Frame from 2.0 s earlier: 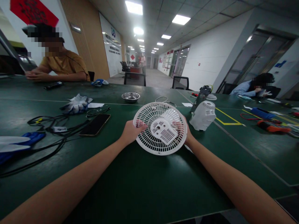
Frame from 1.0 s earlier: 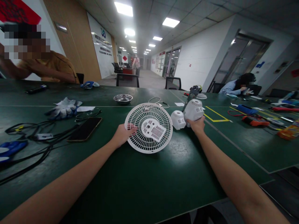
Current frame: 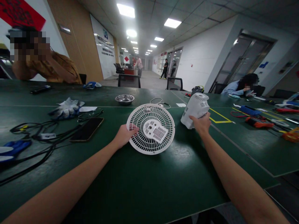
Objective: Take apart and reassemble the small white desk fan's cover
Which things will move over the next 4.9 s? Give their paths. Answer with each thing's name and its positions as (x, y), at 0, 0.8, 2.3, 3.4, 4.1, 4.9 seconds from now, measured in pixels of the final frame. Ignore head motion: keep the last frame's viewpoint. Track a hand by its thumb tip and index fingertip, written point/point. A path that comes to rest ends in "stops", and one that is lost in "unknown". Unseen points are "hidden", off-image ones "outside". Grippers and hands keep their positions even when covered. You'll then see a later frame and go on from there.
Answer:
white fan grille with motor: (151, 129) (150, 129) (151, 129) (153, 124) (145, 139) (145, 139)
stack of white motor covers: (195, 110) (199, 111) (195, 116) stops
left hand: (139, 128)/(138, 129) (139, 128)/(138, 128) (138, 129)/(138, 129) (125, 118)/(132, 123) (134, 125)/(136, 127) (134, 125)/(136, 126)
right hand: (189, 116)/(202, 112) (197, 113)/(210, 108) (168, 125)/(174, 120) (166, 123)/(168, 118) (164, 127)/(168, 116) (174, 117)/(170, 115)

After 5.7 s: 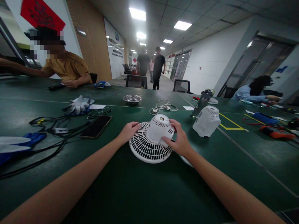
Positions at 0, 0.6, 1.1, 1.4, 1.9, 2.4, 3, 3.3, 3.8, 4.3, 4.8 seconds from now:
white fan grille with motor: (149, 145) (150, 155) (150, 155) (150, 154) (152, 149) (155, 152) (155, 152) (153, 149) (152, 141) (157, 131) (157, 130)
white vented motor cover: (160, 129) (161, 131) (160, 132) (161, 131) (159, 132) (159, 131) (159, 132) (162, 132) (163, 126) (171, 119) (169, 128)
left hand: (141, 125)/(142, 124) (154, 142)/(153, 130) (155, 143)/(154, 132) (155, 142)/(153, 131) (152, 140)/(155, 118) (157, 148)/(156, 116) (158, 148)/(158, 120) (157, 136)/(155, 117) (141, 124)/(140, 124) (133, 118)/(138, 115) (145, 127)/(144, 128)
right hand: (163, 138)/(169, 121) (165, 141)/(167, 120) (163, 143)/(166, 120) (162, 142)/(166, 120) (165, 143)/(168, 120) (165, 146)/(166, 122) (165, 147)/(164, 124) (163, 142)/(168, 120) (168, 138)/(171, 118) (172, 130)/(173, 121) (172, 127)/(166, 129)

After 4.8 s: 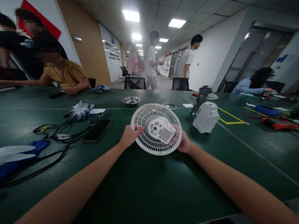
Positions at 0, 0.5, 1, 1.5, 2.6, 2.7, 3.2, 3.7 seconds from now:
stack of white motor covers: (206, 118) (206, 118) (206, 118) (205, 115) (191, 111) (191, 111) (198, 111) (203, 112)
white vented motor cover: (167, 126) (168, 128) (178, 124) (186, 122) hidden hidden hidden hidden

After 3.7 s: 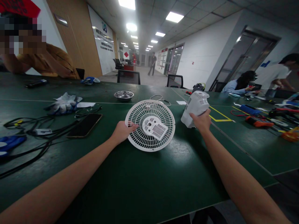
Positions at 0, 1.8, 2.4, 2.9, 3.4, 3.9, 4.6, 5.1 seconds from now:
white fan grille with motor: (150, 126) (151, 126) (151, 124) (143, 135) (144, 135) (145, 135) (142, 139) (144, 142)
white motor cover with QR sticker: hidden hidden hidden (165, 116) (166, 117) (173, 114) (154, 120) (151, 124)
left hand: (137, 126)/(137, 126) (138, 126)/(137, 126) (135, 122)/(135, 120) (133, 121)/(135, 124) (133, 122)/(134, 123) (134, 122)/(134, 123) (134, 121)/(134, 123) (144, 129)/(147, 118)

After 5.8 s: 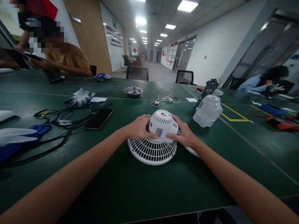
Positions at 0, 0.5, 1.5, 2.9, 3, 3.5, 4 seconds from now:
white fan grille with motor: (152, 149) (152, 149) (153, 148) (155, 145) (156, 145) (156, 145) (157, 143)
left hand: (156, 137)/(159, 124) (156, 136)/(159, 125) (158, 135)/(159, 122) (160, 142)/(158, 107) (160, 142)/(160, 108) (160, 144)/(161, 114) (163, 134)/(162, 111)
right hand: (168, 135)/(167, 114) (168, 135)/(168, 114) (164, 135)/(169, 113) (168, 141)/(170, 113) (168, 141)/(169, 113) (170, 141)/(168, 117) (168, 135)/(171, 112)

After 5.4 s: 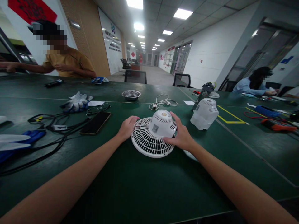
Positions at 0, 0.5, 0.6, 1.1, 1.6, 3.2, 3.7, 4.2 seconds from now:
white fan grille with motor: (150, 140) (160, 124) (159, 125) (159, 127) (152, 124) stops
stack of white motor covers: (204, 114) (204, 114) (204, 114) (204, 114) (207, 113) hidden hidden (210, 110)
white motor cover with QR sticker: (163, 124) (168, 121) (168, 123) (184, 116) (185, 120) hidden hidden hidden
left hand: (136, 116)/(140, 119) (146, 121)/(146, 121) (146, 122)/(146, 122) (146, 123)/(145, 123) (142, 122)/(140, 122) stops
right hand: (164, 139)/(171, 111) (175, 122)/(168, 123) (174, 123)/(168, 124) (181, 121)/(187, 111) (201, 116)/(215, 107) unknown

